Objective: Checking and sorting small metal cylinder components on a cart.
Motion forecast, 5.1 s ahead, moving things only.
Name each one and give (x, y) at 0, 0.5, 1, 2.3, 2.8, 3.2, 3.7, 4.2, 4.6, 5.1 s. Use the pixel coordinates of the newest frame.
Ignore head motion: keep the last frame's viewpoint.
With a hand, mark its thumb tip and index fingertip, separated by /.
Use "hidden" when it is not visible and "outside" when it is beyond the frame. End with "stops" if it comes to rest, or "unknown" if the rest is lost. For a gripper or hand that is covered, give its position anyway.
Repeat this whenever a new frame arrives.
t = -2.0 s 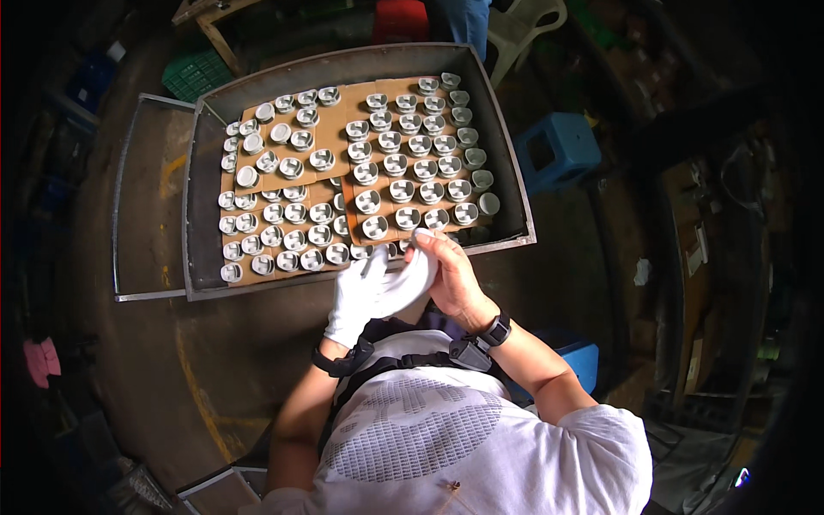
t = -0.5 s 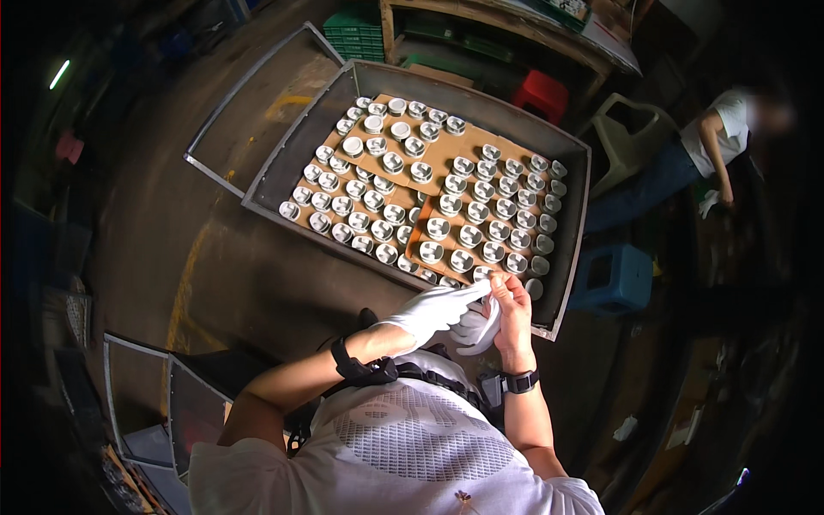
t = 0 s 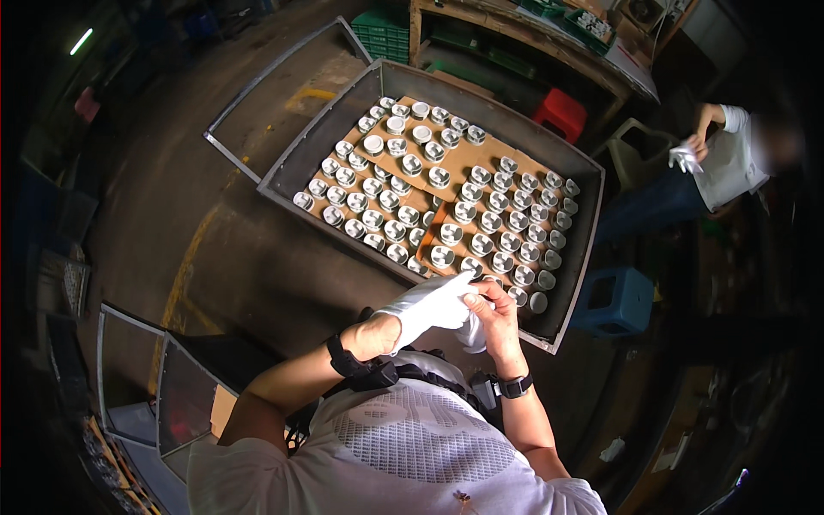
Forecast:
white work gloves: (472, 335) (498, 330) (482, 338) (482, 339) (512, 327) (549, 353) (598, 404) (517, 441) (513, 483) (547, 507)
left hand: (424, 308)/(467, 281) (467, 321)/(495, 302) (482, 326)/(505, 289) (503, 300)/(521, 285) (499, 335)/(518, 318) (545, 345)/(560, 323) (538, 363)/(557, 319) (496, 429)/(532, 427) (502, 465)/(511, 466) (538, 511)/(543, 509)
right hand: (466, 297)/(466, 295) (513, 293)/(512, 297) (495, 298)/(494, 286) (497, 307)/(487, 311) (506, 309)/(503, 305) (565, 326)/(560, 325) (598, 401)/(596, 390) (556, 442)/(563, 433) outside/(558, 504) outside

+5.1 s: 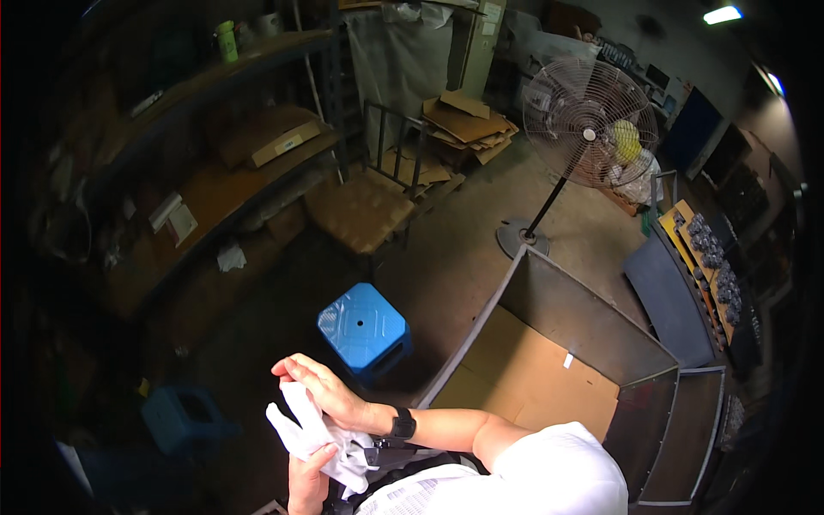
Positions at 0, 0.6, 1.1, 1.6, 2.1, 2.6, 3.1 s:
white work gloves: (321, 438) (323, 358) (223, 326) (161, 306) (152, 268) (161, 264) (163, 275)
left hand: (334, 450)/(323, 422) (322, 365)/(330, 354) (225, 324)/(235, 323) (164, 311)/(170, 302) (153, 270)/(159, 270) (166, 254)/(169, 254) (160, 275)/(156, 272)
right hand: (290, 365)/(276, 374) (388, 345)/(381, 344) (303, 348)/(302, 352) (215, 314)/(220, 318) (218, 259)/(223, 261) (210, 253)/(217, 257) (166, 243)/(181, 217)

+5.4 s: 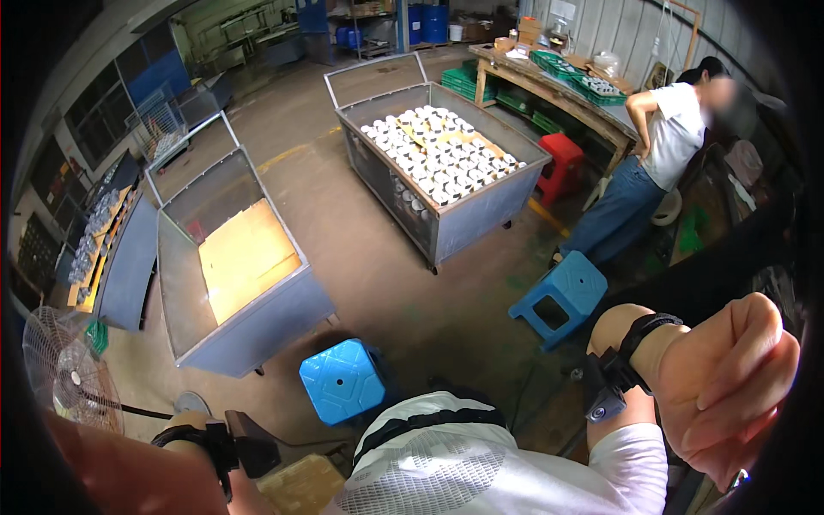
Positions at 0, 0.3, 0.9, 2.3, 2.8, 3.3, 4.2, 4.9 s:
metal-framed eyeglasses: hidden hidden (389, 373) (395, 418) (400, 421) (403, 426) (385, 423) (381, 422)

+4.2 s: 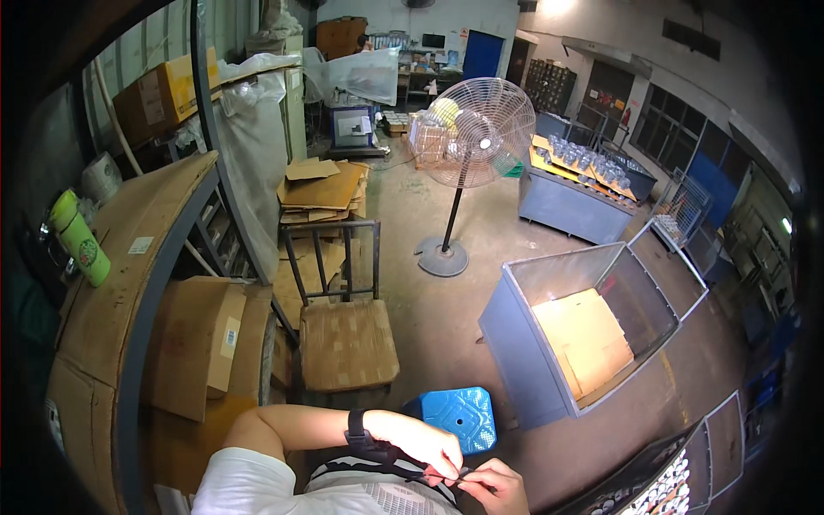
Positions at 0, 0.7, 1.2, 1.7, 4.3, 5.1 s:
metal-framed eyeglasses: (451, 479) (455, 478) (452, 468) (572, 481) hidden hidden
left hand: (460, 478)/(443, 484) (466, 475)/(448, 481) (453, 450)/(448, 457) (527, 420)/(517, 420) unknown
right hand: (466, 488)/(466, 484) (474, 493)/(475, 484) (472, 485)/(470, 476) (637, 501)/(605, 513) unknown

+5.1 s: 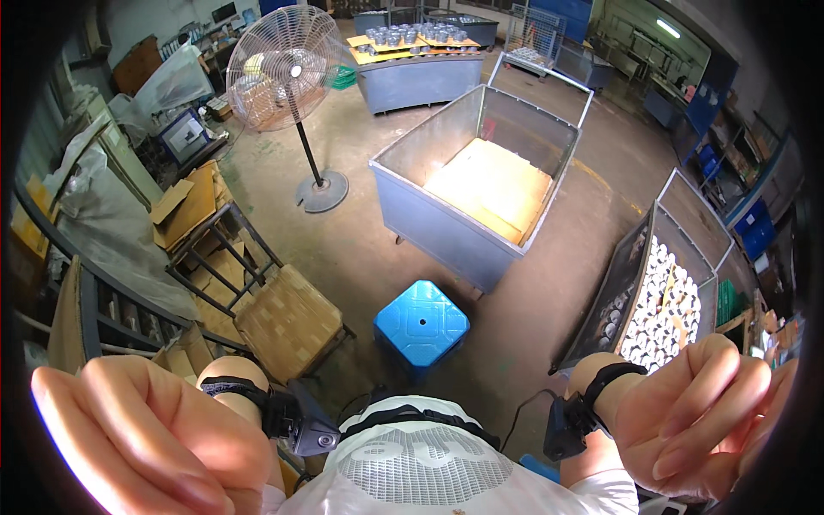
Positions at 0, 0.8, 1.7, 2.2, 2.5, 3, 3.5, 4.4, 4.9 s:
right hand: (709, 473)/(715, 483) (458, 418)/(460, 416) (444, 392)/(446, 381) (414, 388)/(408, 377) (420, 391)/(413, 382) (400, 386)/(395, 376) (442, 357)/(435, 348) (452, 394)/(444, 387) (463, 426)/(453, 419)

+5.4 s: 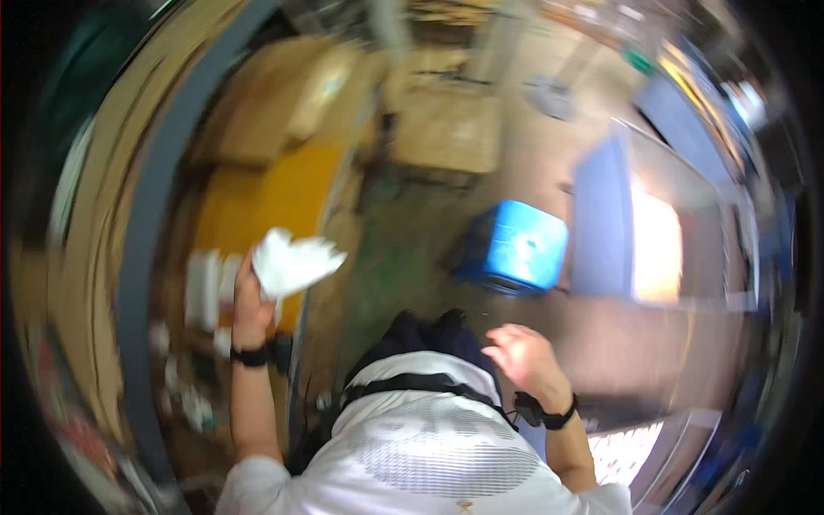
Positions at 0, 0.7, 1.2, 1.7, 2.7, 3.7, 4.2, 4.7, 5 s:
white work gloves: (291, 263) (677, 363) (714, 332) (714, 329) (750, 360) (768, 314) (771, 289) (772, 262) (772, 234)
left hand: (261, 258)/(272, 242) (637, 350)/(640, 346) (692, 325)/(692, 326) (689, 324)/(689, 327) (739, 354)/(738, 355) (758, 315)/(757, 314) (764, 289)/(762, 288) (764, 262)/(762, 261) (765, 236)/(764, 235)
right hand: (491, 349)/(496, 337) (645, 367)/(648, 363) (676, 350)/(680, 347) (699, 351)/(698, 350) (740, 359)/(742, 356) (759, 322)/(760, 319) (763, 298)/(763, 294) (766, 271)/(765, 267) (766, 243)/(765, 242)

